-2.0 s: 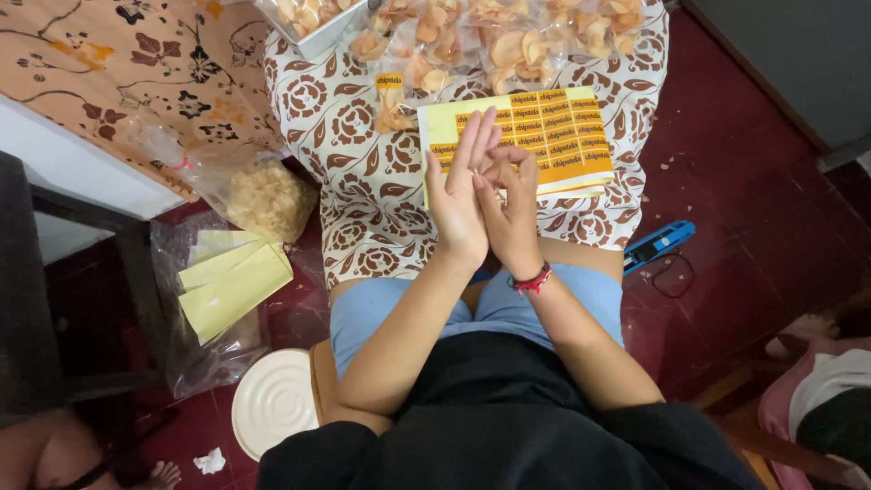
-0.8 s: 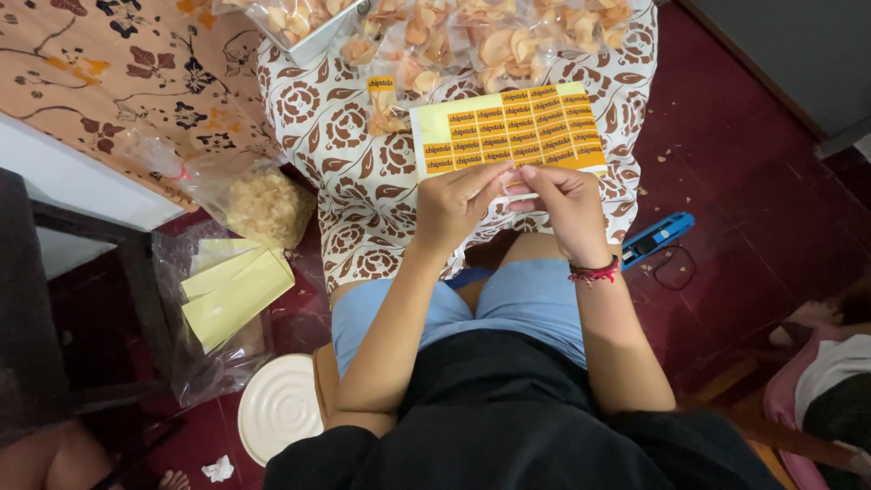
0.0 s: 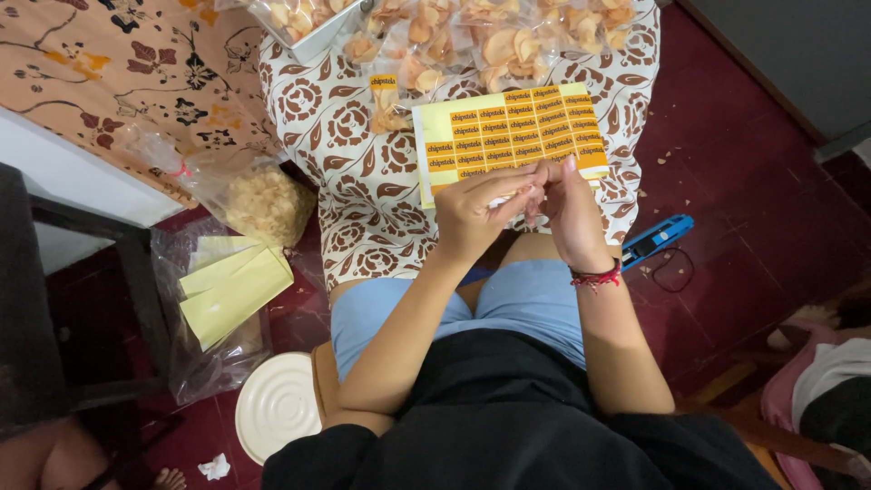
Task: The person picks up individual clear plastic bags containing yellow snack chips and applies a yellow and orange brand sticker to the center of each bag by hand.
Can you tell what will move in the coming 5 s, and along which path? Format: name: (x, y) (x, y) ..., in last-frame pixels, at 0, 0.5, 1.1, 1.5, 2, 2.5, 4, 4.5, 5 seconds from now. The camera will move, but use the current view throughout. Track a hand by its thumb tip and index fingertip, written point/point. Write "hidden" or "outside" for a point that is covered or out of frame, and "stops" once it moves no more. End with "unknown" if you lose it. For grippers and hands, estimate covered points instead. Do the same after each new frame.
thin twisted scrap of sticker paper: (524, 199) (510, 181) hidden hidden hidden hidden (539, 178) (537, 192) (490, 193)
left hand: (529, 188)/(533, 177) (491, 164)/(503, 156) (563, 217)/(582, 166) (462, 116)/(431, 69) (499, 160)/(524, 123) (512, 181)/(516, 142) (534, 199)/(539, 174) (546, 221)/(542, 180) (479, 192)/(486, 187)
right hand: (577, 157)/(535, 200) (577, 151)/(548, 184) (568, 171)/(533, 145) (484, 241)/(475, 162) (538, 196)/(522, 123) (515, 172)/(480, 111) (551, 184)/(558, 170) (553, 185)/(555, 174) (521, 195)/(508, 194)

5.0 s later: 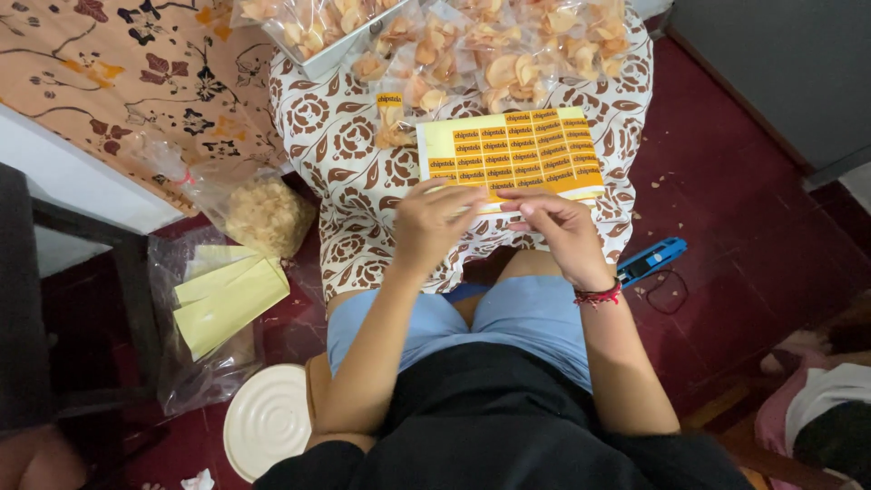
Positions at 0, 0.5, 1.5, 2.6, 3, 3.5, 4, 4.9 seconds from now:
small clear bag of chips: (513, 73) (513, 73) (482, 130) (483, 104) (479, 107) (447, 103) stops
thin twisted scrap of sticker paper: (490, 203) (283, 186) hidden hidden hidden hidden hidden hidden
left hand: (480, 201)/(487, 196) (303, 189)/(257, 162) (484, 164)/(475, 132) (499, 132)/(464, 93) (500, 132)/(460, 90) (460, 108)/(446, 78) (456, 109)/(448, 88) (462, 106)/(451, 91)
right hand: (519, 205)/(507, 204) (565, 80)/(582, 83) (522, 109)/(526, 92) (498, 105)/(490, 68) (496, 101)/(489, 67) (508, 109)/(500, 97) (501, 126)/(494, 114) (505, 131)/(499, 116)

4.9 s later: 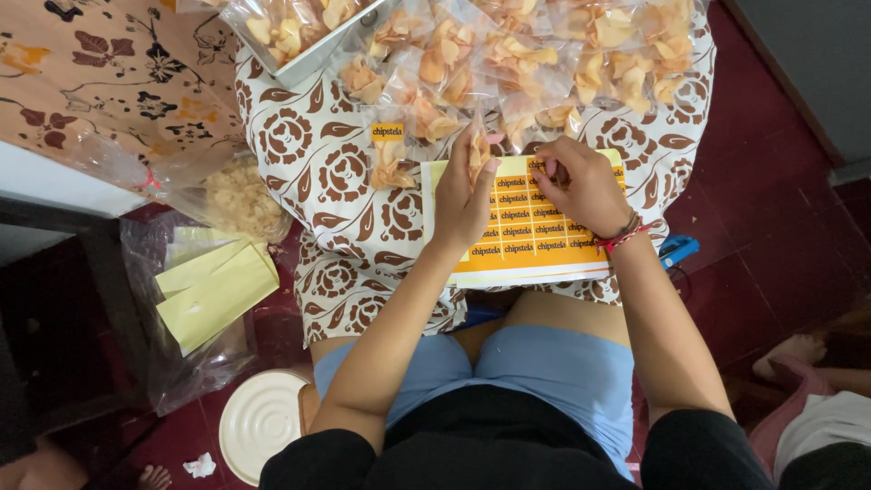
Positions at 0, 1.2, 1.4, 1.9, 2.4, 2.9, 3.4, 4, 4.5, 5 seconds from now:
small clear bag of chips: (478, 150) (486, 152) (490, 158) (511, 173) (529, 193) (523, 190) (521, 188) (519, 188) (510, 167) (506, 188)
orange chipstela sticker: (538, 163) (551, 163) (558, 157) (586, 157) (552, 182) (547, 183) (544, 183) (544, 184) (527, 145) (505, 164)
left hand: (493, 158)/(477, 122) (491, 163)/(485, 138) (498, 168)/(489, 148) (513, 180)/(503, 146) (516, 173)/(523, 171) (531, 191)/(521, 176) (534, 193)/(521, 180) (534, 193)/(521, 179) (505, 163)/(501, 152) (509, 164)/(495, 171)
right hand: (539, 173)/(534, 156) (565, 150)/(558, 150) (569, 147)/(567, 145) (597, 142)/(597, 143) (558, 162)/(551, 166) (551, 165)/(541, 167) (548, 166)/(539, 163) (542, 165)/(537, 132) (534, 158)/(529, 150) (536, 148)/(515, 169)

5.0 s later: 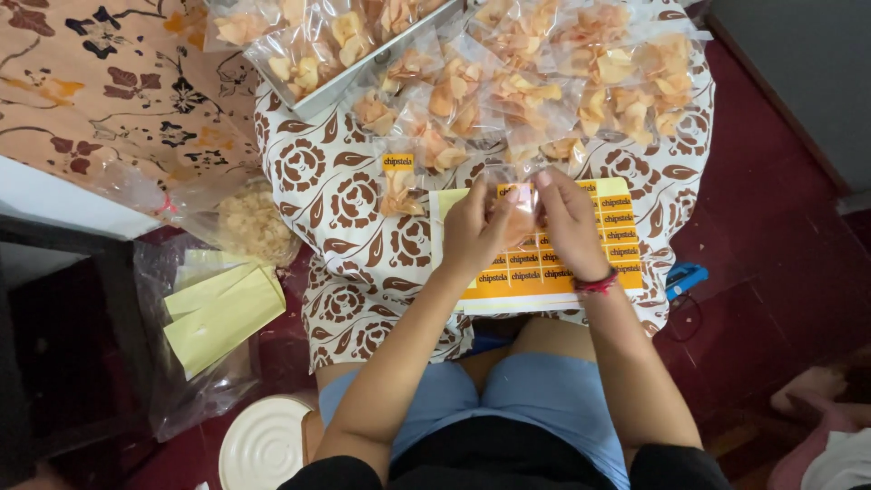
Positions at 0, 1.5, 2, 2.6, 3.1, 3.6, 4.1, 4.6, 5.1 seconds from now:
small clear bag of chips: (514, 215) (517, 222) (518, 227) (524, 230) (521, 232) (517, 228) stops
orange chipstela sticker: (513, 192) (517, 199) (519, 202) (526, 208) (520, 210) (518, 207) stops
left hand: (518, 193)/(503, 199) (511, 191)/(511, 213) (499, 188)/(513, 205) (516, 205)/(521, 205) (502, 220)/(520, 206) (506, 216)/(519, 202) (500, 215)/(515, 200) (503, 213)/(515, 203) (508, 211)/(513, 207)
right hand: (543, 177)/(523, 197) (529, 191)/(529, 217) (542, 184)/(538, 211) (542, 204)/(529, 203) (542, 209)/(528, 208) (533, 213)/(522, 207) stops

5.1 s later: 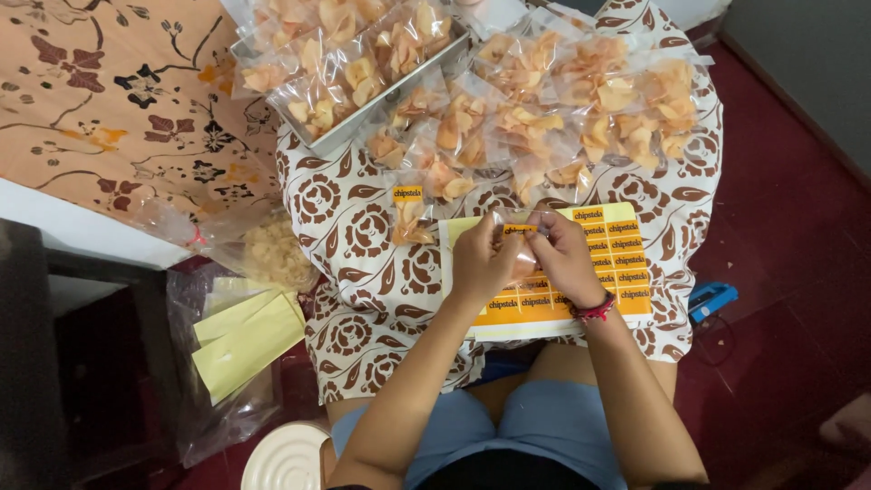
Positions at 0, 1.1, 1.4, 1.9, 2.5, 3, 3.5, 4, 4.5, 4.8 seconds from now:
small clear bag of chips: (521, 252) (519, 252) (518, 253) (516, 256) (522, 238) (412, 209) (390, 208) (378, 208) stops
orange chipstela sticker: (520, 230) (519, 231) (516, 232) (516, 235) (526, 216) (411, 189) (384, 187) stops
left hand: (512, 238)/(517, 233) (508, 228)/(509, 237) (500, 236)/(511, 237) (501, 246)/(517, 233) (520, 227)/(514, 214) (410, 196)/(397, 197) (382, 193)/(361, 186) (476, 256)/(456, 232) (452, 242)/(450, 246) (450, 236)/(450, 247)
right hand: (533, 235)/(526, 239) (536, 231)/(524, 243) (535, 234)/(525, 243) (537, 238)/(525, 238) (555, 213)/(533, 214) (560, 204)/(537, 211) (547, 208)/(531, 217) (543, 208)/(528, 220) (531, 215)/(521, 225) (528, 217)/(519, 229)

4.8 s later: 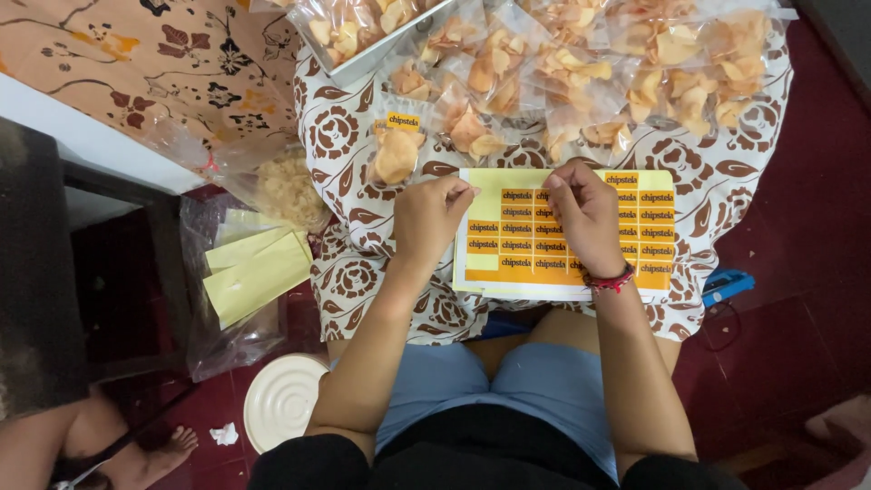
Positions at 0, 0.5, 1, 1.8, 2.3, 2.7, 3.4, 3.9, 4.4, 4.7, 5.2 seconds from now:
left hand: (469, 187)/(468, 199) (471, 191)/(474, 194) (520, 179)/(520, 184) (550, 182)/(546, 168) (554, 199)/(556, 172) (550, 196)/(555, 174) (538, 178)/(536, 178) (541, 183)/(544, 185) (545, 190)/(548, 186) (545, 193)/(548, 184) (537, 182)/(544, 174)
right hand: (556, 176)/(545, 188) (548, 182)/(537, 192) (547, 181)/(537, 189) (552, 183)/(550, 180) (556, 183)/(560, 181) (555, 185)/(561, 185) (546, 193)/(548, 190) (542, 192)/(548, 191) stops

